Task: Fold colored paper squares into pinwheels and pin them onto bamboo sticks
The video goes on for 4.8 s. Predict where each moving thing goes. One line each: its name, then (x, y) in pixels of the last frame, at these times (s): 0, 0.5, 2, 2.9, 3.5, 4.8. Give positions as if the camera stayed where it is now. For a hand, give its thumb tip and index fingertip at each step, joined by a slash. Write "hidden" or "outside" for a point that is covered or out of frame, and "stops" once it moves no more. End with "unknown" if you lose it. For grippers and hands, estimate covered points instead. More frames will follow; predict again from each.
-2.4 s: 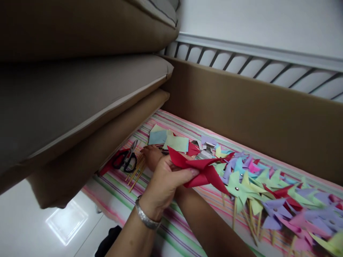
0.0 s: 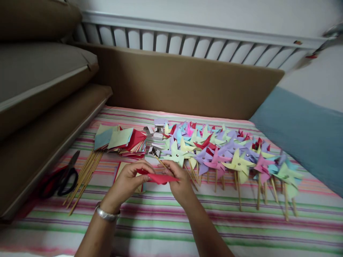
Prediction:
bamboo stick: (166, 167) (161, 168) (158, 169) (158, 169) (158, 169) (155, 167)

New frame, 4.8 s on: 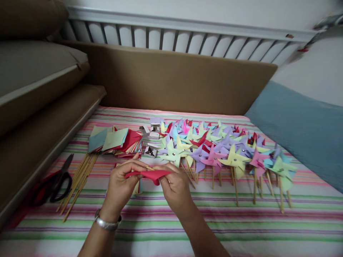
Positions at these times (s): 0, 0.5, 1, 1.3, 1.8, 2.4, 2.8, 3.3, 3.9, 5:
red paper pinwheel: (152, 175) (151, 175) (153, 176) (152, 176) (153, 176) (150, 175) (135, 164) (155, 167) (187, 155) (191, 155)
bamboo stick: (150, 168) (150, 169) (151, 170) (151, 169) (151, 170) (153, 173) (155, 174) (163, 194) (186, 178) (179, 189)
yellow paper square: (134, 186) (134, 186) (134, 186) (134, 186) (134, 186) (134, 186) (134, 186) (134, 186) (134, 186) (117, 187)
left hand: (145, 171)/(147, 173) (145, 170)/(147, 172) (145, 171)/(147, 171) (145, 170)/(148, 172) (146, 170)/(148, 171) (144, 171)/(144, 169) (142, 170)/(138, 160) (148, 181)/(145, 162) (128, 173)/(130, 160) (114, 177)/(119, 170)
right hand: (161, 173)/(149, 169) (162, 174)/(149, 168) (161, 175)/(148, 168) (161, 175)/(148, 168) (160, 175)/(147, 168) (159, 174)/(149, 169) (159, 176)/(157, 176) (168, 199)/(166, 201) (185, 181)/(185, 185) (141, 195)/(133, 182)

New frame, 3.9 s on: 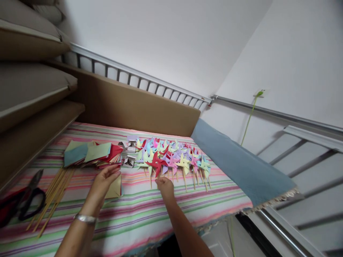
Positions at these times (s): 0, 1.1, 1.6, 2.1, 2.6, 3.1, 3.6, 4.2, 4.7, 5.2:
yellow paper square: (113, 186) (103, 190) (107, 186) (108, 187) (107, 186) (107, 185) (108, 182) (119, 165) (139, 160) (141, 158)
left hand: (122, 171)/(119, 165) (103, 181)/(106, 177) (106, 197)/(112, 185) (104, 197)/(111, 186) (106, 197)/(111, 187) (110, 196)/(112, 187) (106, 182)/(110, 184) (113, 166)/(115, 163) (129, 166)/(130, 164) (130, 165)/(136, 162)
right hand: (157, 180)/(156, 183) (124, 197)/(116, 188) (121, 192)/(115, 189) (120, 197)/(114, 188) (122, 195)/(115, 189) (120, 195)/(115, 191) (123, 190)/(118, 181) (132, 169)/(133, 160) (148, 162)/(150, 153) (146, 173)/(141, 160)

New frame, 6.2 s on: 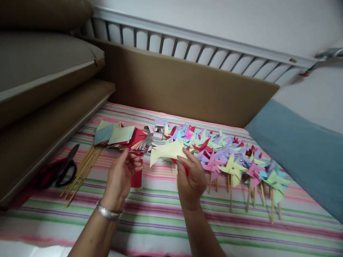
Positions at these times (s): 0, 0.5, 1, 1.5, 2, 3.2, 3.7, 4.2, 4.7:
yellow paper square: (167, 152) (139, 157) (136, 157) (137, 158) (138, 159) (149, 161) (150, 170) (155, 167) (146, 164)
left hand: (130, 151)/(135, 156) (137, 157)/(140, 151) (134, 157)/(136, 153) (136, 158)/(138, 155) (138, 159)/(140, 157) (153, 168)/(154, 163) (151, 175)/(153, 169) (154, 169)/(154, 165) (146, 163)/(146, 162)
right hand: (179, 163)/(178, 158) (150, 173)/(144, 169) (148, 174)/(142, 169) (147, 176)/(138, 172) (148, 176)/(140, 172) (153, 166)/(154, 169) (151, 173)/(156, 155) (156, 167)/(159, 156) (156, 165)/(159, 154)

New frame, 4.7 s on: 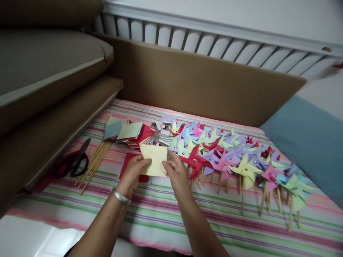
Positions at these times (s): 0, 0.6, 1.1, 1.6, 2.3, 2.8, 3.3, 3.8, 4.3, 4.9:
yellow paper square: (154, 160) (148, 158) (155, 161) (156, 162) (165, 176) (165, 166) (152, 160) (148, 160) (156, 165) (155, 167)
left hand: (154, 159)/(154, 158) (147, 157)/(148, 156) (158, 164)/(157, 162) (159, 166)/(158, 164) (163, 175)/(161, 172) (167, 166)/(167, 165) (152, 158)/(152, 157) (148, 158)/(149, 156) (160, 165)/(159, 163) (162, 167)/(161, 165)
right hand: (164, 162)/(167, 151) (159, 171)/(153, 169) (159, 167)/(158, 169) (159, 167)/(159, 167) (163, 174)/(162, 157) (166, 163)/(169, 152) (169, 163)/(167, 152) (161, 170)/(156, 168) (159, 167)/(159, 168) (161, 166)/(161, 167)

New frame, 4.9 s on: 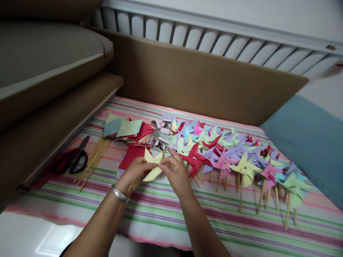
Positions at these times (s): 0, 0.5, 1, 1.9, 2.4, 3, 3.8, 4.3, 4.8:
yellow paper square: (154, 165) (154, 166) (160, 177) (162, 162) (147, 157) (144, 156) (152, 163) (154, 164) (123, 143)
left hand: (161, 164)/(161, 163) (160, 166)/(161, 165) (161, 178)/(163, 175) (165, 163)/(165, 159) (149, 154)/(148, 154) (147, 155)/(147, 152) (158, 163)/(158, 161) (162, 166)/(161, 161) (128, 145)/(126, 140)
right hand: (160, 164)/(161, 165) (160, 165)/(161, 165) (164, 176)/(157, 160) (165, 161)/(170, 149) (162, 163)/(162, 151) (158, 168)/(152, 165) (158, 165)/(158, 167) (161, 166)/(160, 166) (164, 161)/(163, 159)

